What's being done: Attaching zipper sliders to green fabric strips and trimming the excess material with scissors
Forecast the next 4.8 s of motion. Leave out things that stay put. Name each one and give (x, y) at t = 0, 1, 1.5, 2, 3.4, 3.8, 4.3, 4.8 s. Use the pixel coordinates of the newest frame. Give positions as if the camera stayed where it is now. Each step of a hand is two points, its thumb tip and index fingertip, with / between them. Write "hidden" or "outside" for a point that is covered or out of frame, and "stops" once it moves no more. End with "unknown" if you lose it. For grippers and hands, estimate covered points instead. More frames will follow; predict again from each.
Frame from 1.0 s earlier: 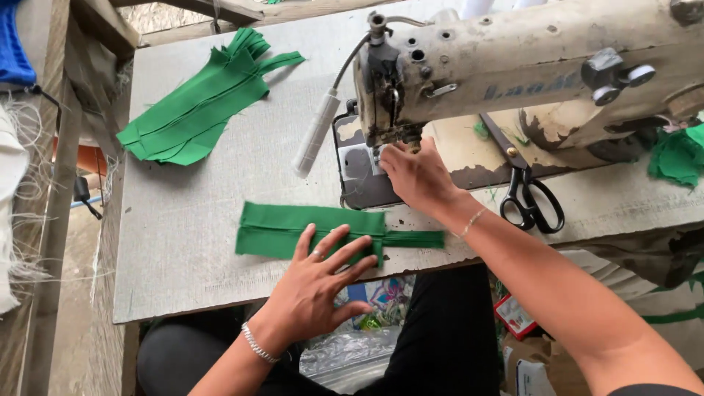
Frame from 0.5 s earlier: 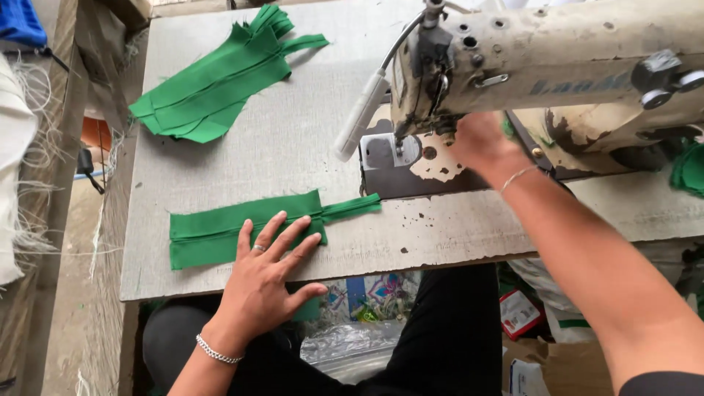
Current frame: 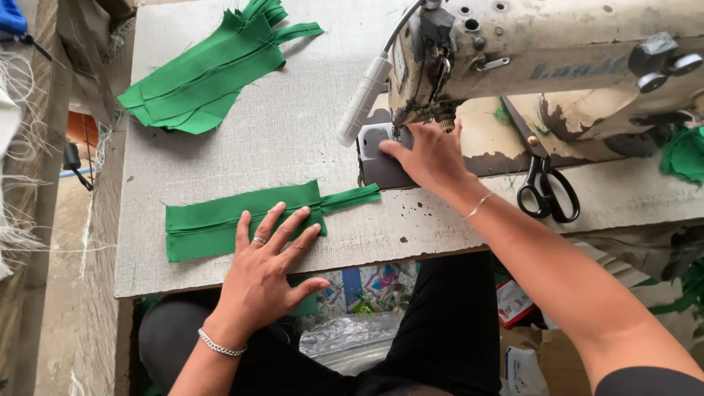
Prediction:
green fabric zipper strip: (253, 220) (276, 220) (339, 156) (339, 141) (325, 121) (276, 135) (193, 269) (191, 270)
black-handled scissors: (539, 163) (539, 163) (539, 163) (539, 163) (536, 157) (533, 158) (407, 291) (367, 279)
left hand: (330, 285)/(317, 229) (352, 290)/(344, 227) (393, 213)/(391, 168) (387, 198)/(391, 154) (385, 182)/(387, 134) (361, 159)/(339, 113) (287, 278)/(255, 236) (279, 283)/(250, 243)
right hand: (382, 149)/(405, 134) (390, 231)/(375, 210) (401, 205)/(394, 160) (399, 197)/(398, 156) (545, 205)/(542, 188) (534, 200)/(536, 171) (436, 328)/(421, 285) (379, 305)/(376, 278)

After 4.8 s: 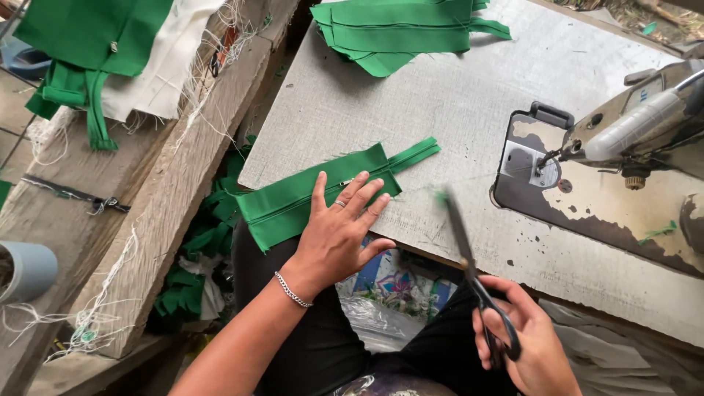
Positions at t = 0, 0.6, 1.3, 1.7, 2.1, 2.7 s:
green fabric zipper strip: (323, 195) (324, 194) (346, 168) (372, 184) (367, 184) (368, 190)
black-handled scissors: (474, 280) (487, 286) (470, 315) (452, 300) (447, 289) (525, 307)
left hand: (395, 245)/(388, 196) (396, 250)/(389, 198) (418, 185)/(416, 184) (423, 191)/(424, 191) (424, 201)/(421, 202) (414, 237)/(432, 217)
right hand: (486, 309)/(476, 283) (490, 328)/(494, 296) (473, 379)/(478, 323) (506, 352)/(456, 308) (492, 332)/(454, 296) (585, 380)/(531, 312)

